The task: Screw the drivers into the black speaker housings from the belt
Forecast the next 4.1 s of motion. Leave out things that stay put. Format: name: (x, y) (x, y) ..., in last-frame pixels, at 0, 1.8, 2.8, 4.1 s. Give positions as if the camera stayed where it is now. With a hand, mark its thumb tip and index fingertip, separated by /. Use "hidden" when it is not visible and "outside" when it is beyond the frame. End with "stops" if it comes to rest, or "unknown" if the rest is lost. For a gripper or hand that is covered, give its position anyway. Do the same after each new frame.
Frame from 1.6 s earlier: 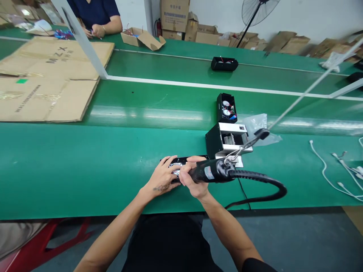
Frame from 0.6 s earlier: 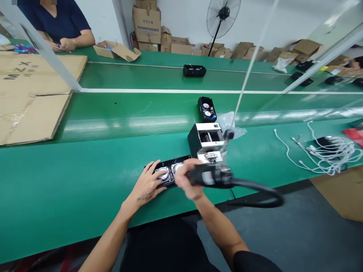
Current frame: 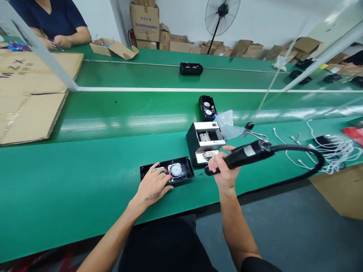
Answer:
black electric screwdriver: (238, 157) (235, 176) (215, 157) (215, 157)
black speaker housing with two drivers: (167, 172) (165, 175) (130, 109) (130, 109)
left hand: (172, 185)/(171, 178) (155, 166)/(156, 159) (138, 136)/(140, 132) (156, 154)/(162, 152)
right hand: (216, 156)/(224, 150) (210, 169)/(216, 165) (170, 168)/(168, 168) (156, 152)/(154, 157)

